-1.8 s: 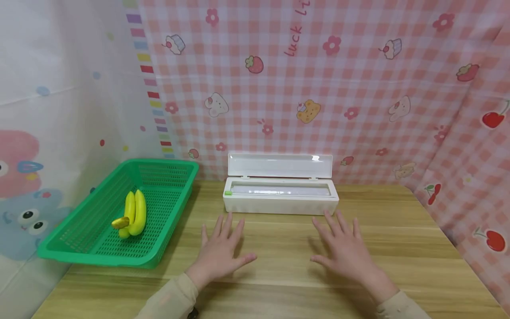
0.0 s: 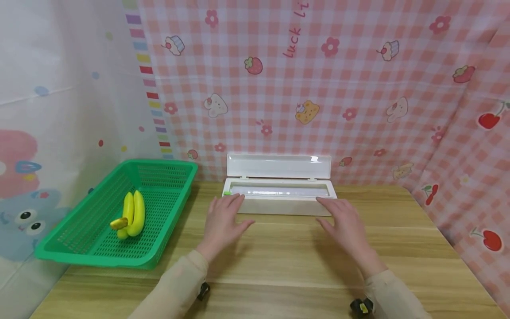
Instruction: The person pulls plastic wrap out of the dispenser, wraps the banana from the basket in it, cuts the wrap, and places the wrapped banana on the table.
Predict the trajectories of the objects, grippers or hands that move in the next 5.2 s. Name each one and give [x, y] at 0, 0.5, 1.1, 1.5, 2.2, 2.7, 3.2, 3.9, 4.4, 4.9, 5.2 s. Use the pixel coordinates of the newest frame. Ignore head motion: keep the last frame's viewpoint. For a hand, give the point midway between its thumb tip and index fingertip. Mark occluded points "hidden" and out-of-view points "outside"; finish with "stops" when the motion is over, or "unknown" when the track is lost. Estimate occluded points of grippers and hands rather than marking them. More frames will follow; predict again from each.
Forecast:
left hand: [248, 205] [245, 194] [243, 187] [240, 187] [241, 189] [240, 191] [240, 190] [241, 189] [243, 188] [240, 188] [237, 189]
right hand: [313, 206] [315, 197] [318, 190] [319, 190] [315, 192] [314, 192] [315, 193] [315, 191] stops

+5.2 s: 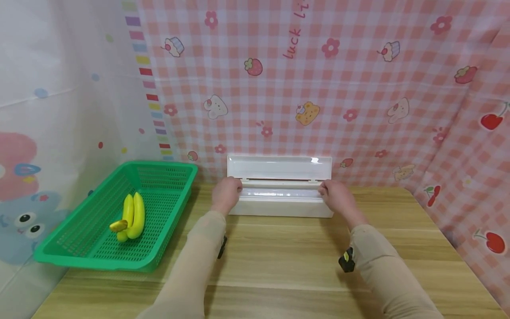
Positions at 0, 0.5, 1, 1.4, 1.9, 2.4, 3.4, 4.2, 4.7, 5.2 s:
clear plastic wrap: [280, 191] [281, 189] [281, 188] [281, 187] [281, 185] [281, 182] [282, 178] [283, 174] [284, 172] [284, 168]
left hand: [237, 190] [239, 188] [237, 185] [238, 182] [235, 179] [236, 175] [234, 167] [233, 157] [232, 152] [230, 146]
right hand: [316, 190] [317, 189] [320, 186] [320, 181] [321, 178] [323, 174] [328, 165] [333, 157] [336, 151] [339, 146]

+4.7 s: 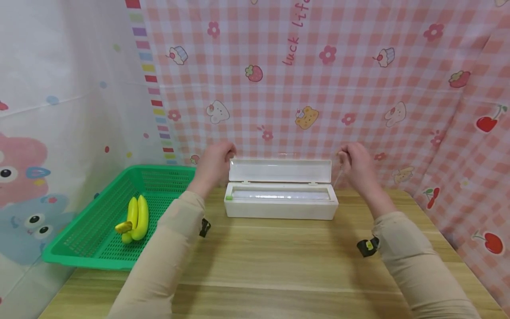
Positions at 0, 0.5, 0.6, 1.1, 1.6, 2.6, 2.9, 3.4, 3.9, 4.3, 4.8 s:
clear plastic wrap: [284, 174] [284, 171] [284, 170] [285, 166] [285, 164] [287, 161] [287, 160] [288, 161] [288, 165] [289, 174] [289, 187]
left hand: [234, 155] [232, 149] [232, 148] [230, 143] [229, 140] [228, 131] [226, 131] [226, 129] [222, 136] [217, 153] [214, 175]
right hand: [335, 153] [338, 149] [339, 147] [341, 141] [344, 137] [353, 131] [356, 130] [360, 129] [365, 136] [369, 155] [372, 183]

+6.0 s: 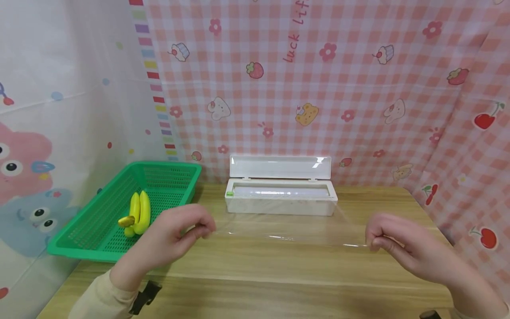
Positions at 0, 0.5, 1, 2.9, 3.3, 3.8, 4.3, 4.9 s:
clear plastic wrap: [286, 214] [284, 229] [284, 239] [284, 251] stops
left hand: [213, 227] [214, 257] [219, 277] [230, 302] [230, 302] [230, 302] [231, 285] [228, 251]
right hand: [365, 242] [360, 268] [353, 291] [340, 312] [331, 275] [323, 273] stops

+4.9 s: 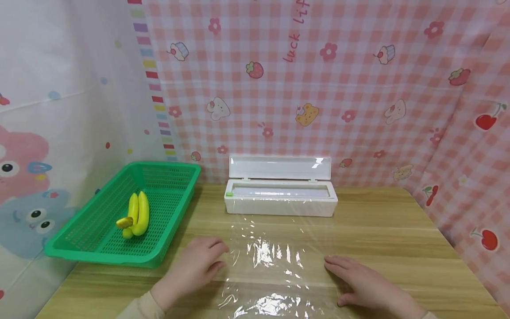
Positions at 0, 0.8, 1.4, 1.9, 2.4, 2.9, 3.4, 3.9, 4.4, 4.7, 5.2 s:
yellow banana bunch: [137, 214] [137, 214] [137, 214] [137, 214] [137, 214] [139, 213] [140, 214] [140, 217] [143, 216] [145, 209] [153, 197]
left hand: [227, 253] [207, 228] [184, 216] [162, 214] [146, 219] [140, 223] [133, 225] [127, 224] [126, 219] [128, 215] [133, 206]

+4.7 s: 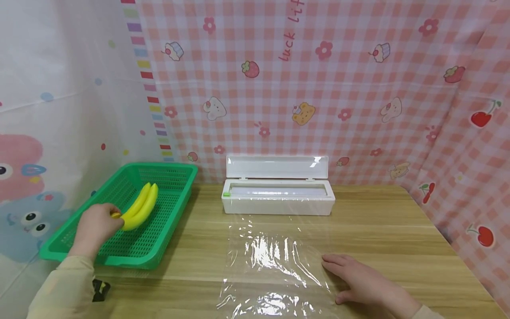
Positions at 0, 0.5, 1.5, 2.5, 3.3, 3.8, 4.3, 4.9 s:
yellow banana bunch: [140, 210] [148, 199] [181, 193] [236, 223] [278, 244] [285, 248] stops
left hand: [124, 216] [130, 207] [160, 202] [214, 223] [253, 237] [260, 238] [264, 238] [264, 236]

